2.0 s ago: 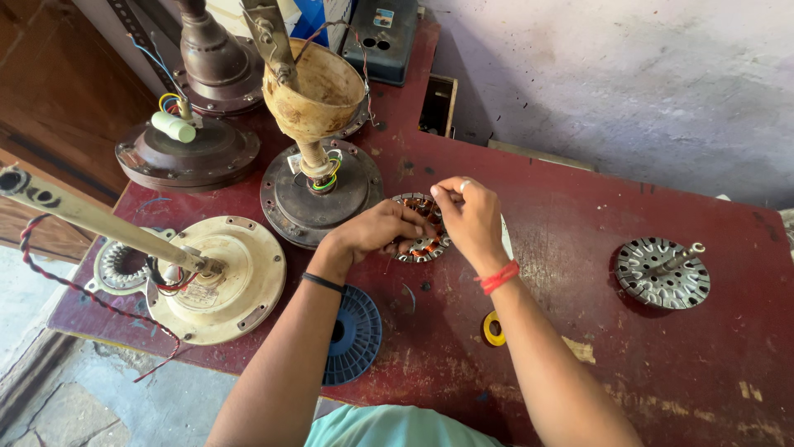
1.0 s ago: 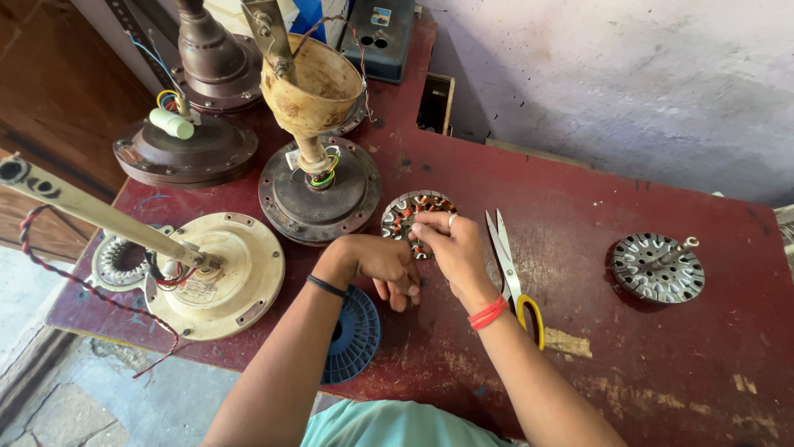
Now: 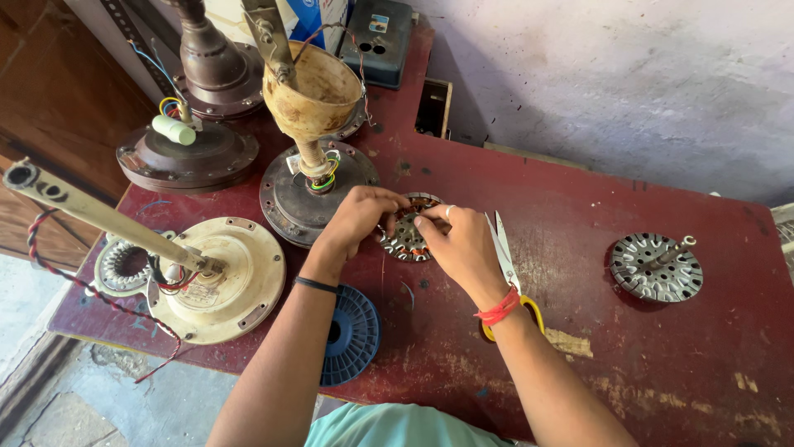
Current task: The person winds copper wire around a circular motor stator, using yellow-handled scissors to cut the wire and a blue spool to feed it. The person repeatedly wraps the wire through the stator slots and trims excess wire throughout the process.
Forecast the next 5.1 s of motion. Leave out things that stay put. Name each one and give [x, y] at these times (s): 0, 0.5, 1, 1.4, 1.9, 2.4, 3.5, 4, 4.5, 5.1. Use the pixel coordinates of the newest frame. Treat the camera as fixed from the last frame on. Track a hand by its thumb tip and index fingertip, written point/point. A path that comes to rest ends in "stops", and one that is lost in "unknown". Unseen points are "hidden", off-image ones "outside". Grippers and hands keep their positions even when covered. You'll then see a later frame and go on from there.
thin copper wire strand: [413, 216] [407, 195] [422, 191] [414, 206] [418, 249] [415, 250] [388, 221] [389, 185] [403, 186] [438, 216]
left hand: [392, 203]/[407, 207] [388, 186]/[404, 184] [411, 190]/[428, 192] [400, 185]/[399, 212] [404, 245]/[401, 256] [414, 283]/[413, 282] [374, 199]/[385, 192] [380, 193]/[387, 184] [404, 212]/[396, 191] [404, 207]/[395, 199]
right hand: [419, 221]/[423, 219] [415, 209]/[419, 186] [422, 195]/[416, 186] [424, 218]/[423, 213] [436, 252]/[425, 251] [417, 251]/[411, 251] [376, 231]/[387, 227] [393, 174]/[394, 175] [405, 174]/[413, 172] [448, 209]/[450, 214]

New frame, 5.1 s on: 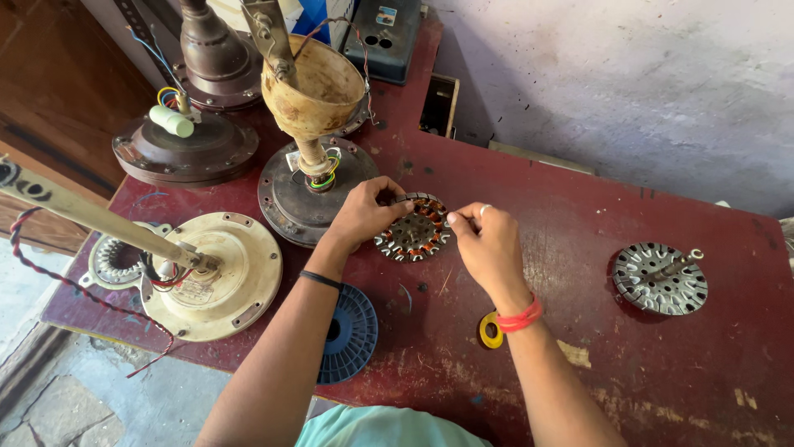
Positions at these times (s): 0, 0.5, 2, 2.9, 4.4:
thin copper wire strand: [443, 220] [440, 272] [402, 272] [401, 201] [400, 316]
left hand: [408, 209]/[399, 200] [404, 199]/[400, 188] [404, 224]/[410, 235] [398, 210]/[396, 214] [397, 207]/[410, 193]
right hand: [453, 213]/[456, 218] [437, 266]/[437, 273] [408, 290]/[404, 287] [407, 198]/[403, 197] [402, 391]/[406, 389]

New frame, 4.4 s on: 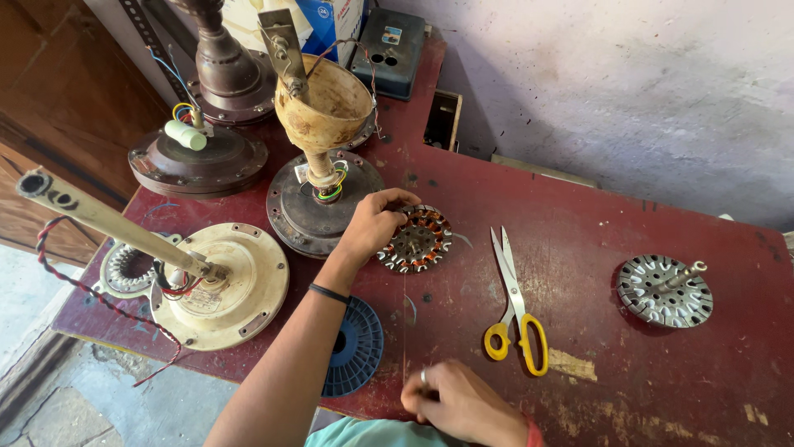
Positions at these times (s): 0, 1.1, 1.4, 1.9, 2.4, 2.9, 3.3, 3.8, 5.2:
stator with copper windings: [416, 238] [427, 236] [427, 236] [427, 236] [427, 236] [427, 236] [427, 236] [427, 236] [437, 235]
blue spool of copper wire: [349, 346] [349, 346] [349, 346] [347, 341] [414, 274] [417, 338] [374, 261] [370, 317] [362, 382]
thin copper wire strand: [404, 325] [485, 281] [496, 326] [398, 350] [401, 309] [464, 286] [389, 320] [391, 335] hidden
left hand: [402, 218]/[415, 204] [428, 193]/[427, 182] [405, 316]/[392, 299] [344, 401]/[371, 321] [391, 314]/[367, 227] [394, 319]/[405, 279] [341, 256]/[326, 219] [370, 311]/[364, 260] [428, 207]/[431, 185]
right hand: [406, 400]/[411, 399] [532, 325]/[525, 321] [531, 326]/[531, 314] [393, 371]/[397, 367] [410, 316]/[399, 322] [473, 286]/[477, 283] [397, 341]/[400, 357] [399, 347]/[400, 344] [482, 267]/[472, 254]

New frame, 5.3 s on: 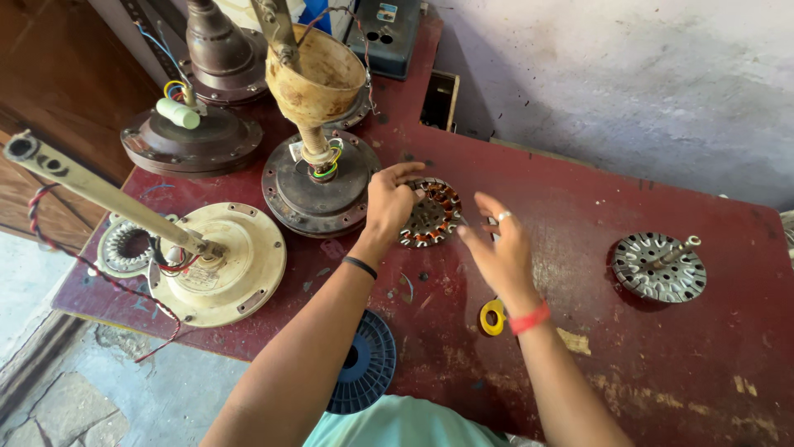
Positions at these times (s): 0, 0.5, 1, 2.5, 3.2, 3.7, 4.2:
stator with copper windings: [428, 212] [421, 212] [423, 211] [413, 219] [423, 197] [418, 203] [410, 206]
yellow-handled scissors: [495, 308] [500, 275] [453, 270] [441, 279] stops
thin copper wire strand: hidden hidden [425, 301] [402, 175] [444, 196] [440, 230] [422, 215]
left hand: [417, 193]/[423, 166] [395, 189]/[409, 173] [398, 195]/[416, 174] [380, 167]/[390, 171] [426, 191]/[427, 217] [421, 190]/[436, 212] [413, 253]/[419, 270]
right hand: [462, 225]/[474, 197] [475, 271]/[511, 252] [454, 268]/[460, 246] [408, 171]/[410, 168] [450, 187]/[447, 193] [445, 226]/[444, 234] [432, 209]/[427, 222]

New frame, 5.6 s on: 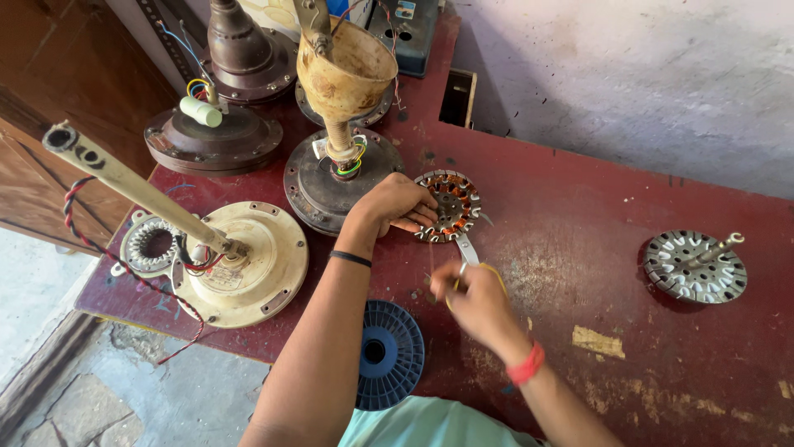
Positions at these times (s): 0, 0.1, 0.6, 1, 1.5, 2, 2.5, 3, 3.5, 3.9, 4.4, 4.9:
stator with copper windings: [444, 206] [443, 206] [444, 208] [444, 208] [444, 208] [444, 208] [444, 200] [441, 202] [426, 198] [440, 202] stops
thin copper wire strand: [432, 263] [421, 278] [404, 274] [411, 264] [424, 276] [464, 227] [432, 216] [442, 226] [418, 190] [446, 169] [464, 173] [454, 239]
left hand: [435, 200]/[434, 210] [432, 196]/[434, 206] [415, 157]/[425, 167] [419, 159]/[420, 160] [456, 188]/[478, 181] [444, 270]/[457, 278] [429, 205]/[434, 207] [428, 257]/[435, 266] [446, 256]/[443, 270] [452, 245]/[449, 264] [443, 248]/[448, 255] [430, 195]/[447, 209]
right hand: [433, 285]/[433, 284] [425, 329]/[425, 327] [419, 307]/[417, 305] [423, 307]/[420, 308] [439, 283]/[434, 293] [478, 225]/[470, 222] [443, 223]/[436, 221] [450, 227]/[447, 229] [420, 185]/[421, 189] [455, 143]/[452, 157] [477, 166]/[475, 169] [460, 243]/[454, 247]

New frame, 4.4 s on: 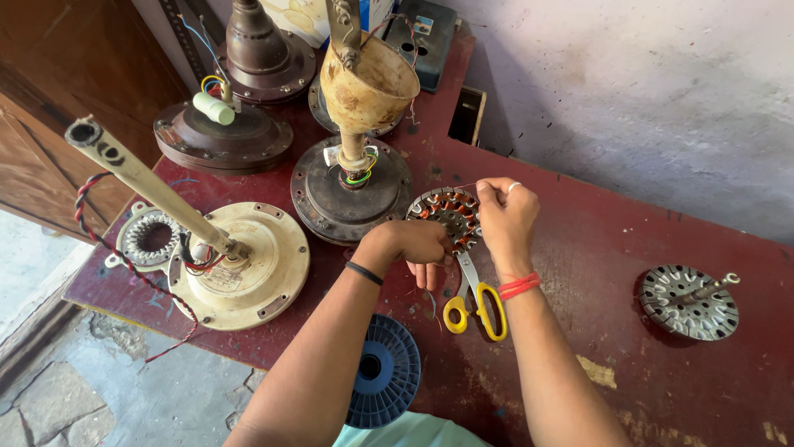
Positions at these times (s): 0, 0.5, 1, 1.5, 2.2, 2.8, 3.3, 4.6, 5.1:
thin copper wire strand: [469, 187] [455, 253] [447, 225] [438, 252] [412, 284] [434, 283] [445, 224] [420, 217] [456, 172]
left hand: [442, 260]/[446, 267] [433, 207]/[449, 222] [437, 276]/[437, 287] [430, 234]/[440, 240] [416, 176]/[432, 173] [454, 191]/[476, 182] [442, 279]/[458, 289] [441, 290]/[438, 292] [450, 254]/[446, 258]
right hand: [482, 182]/[479, 184] [461, 257]/[455, 260] [455, 222]/[451, 231] [447, 255]/[440, 257] [419, 306]/[422, 326] [450, 282]/[441, 292] [457, 218]/[451, 217] [426, 213]/[423, 212] [474, 161]/[469, 162]

